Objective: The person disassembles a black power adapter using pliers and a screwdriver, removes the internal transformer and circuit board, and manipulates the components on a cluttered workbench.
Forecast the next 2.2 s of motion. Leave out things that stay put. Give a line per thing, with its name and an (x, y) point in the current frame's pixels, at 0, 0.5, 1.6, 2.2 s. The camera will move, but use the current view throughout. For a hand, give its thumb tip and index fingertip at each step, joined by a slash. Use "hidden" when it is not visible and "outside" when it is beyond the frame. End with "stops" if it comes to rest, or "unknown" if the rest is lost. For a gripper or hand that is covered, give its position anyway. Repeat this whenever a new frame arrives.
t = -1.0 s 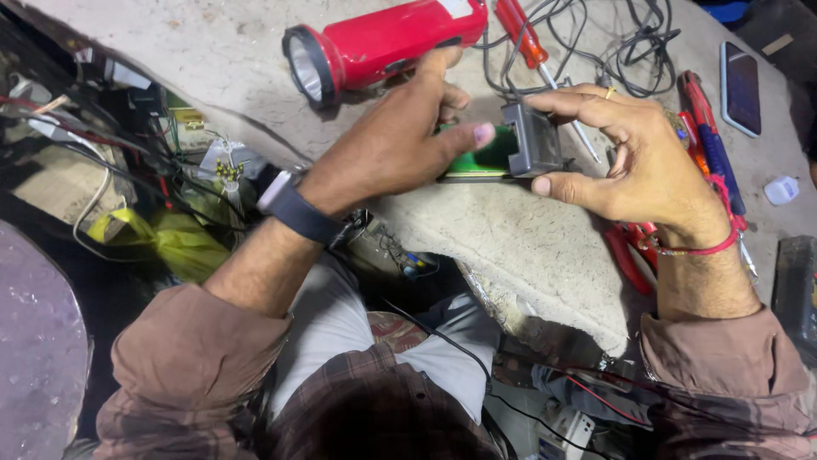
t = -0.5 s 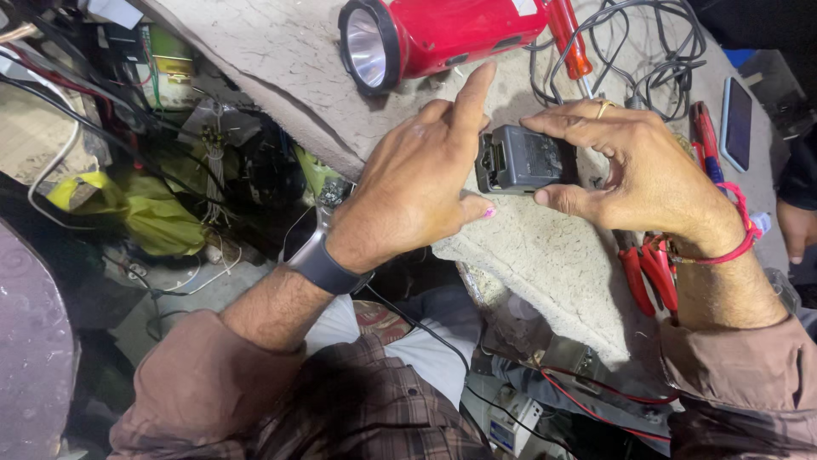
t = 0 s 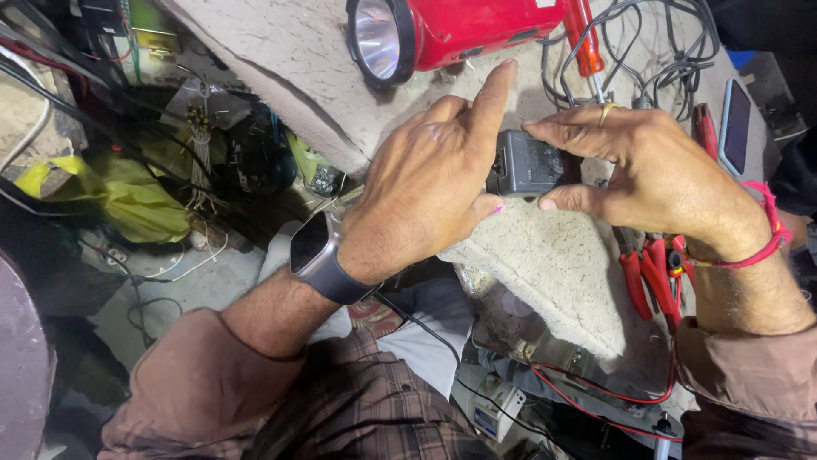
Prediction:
black power adapter casing: (531, 164) (540, 165) (531, 195) (548, 140)
left hand: (493, 205)/(499, 63) (533, 182)/(520, 101) (524, 224)/(523, 170) (553, 102)/(518, 125)
right hand: (551, 213)/(534, 132) (534, 217)/(529, 131) (537, 224)/(543, 177) (538, 180)/(582, 149)

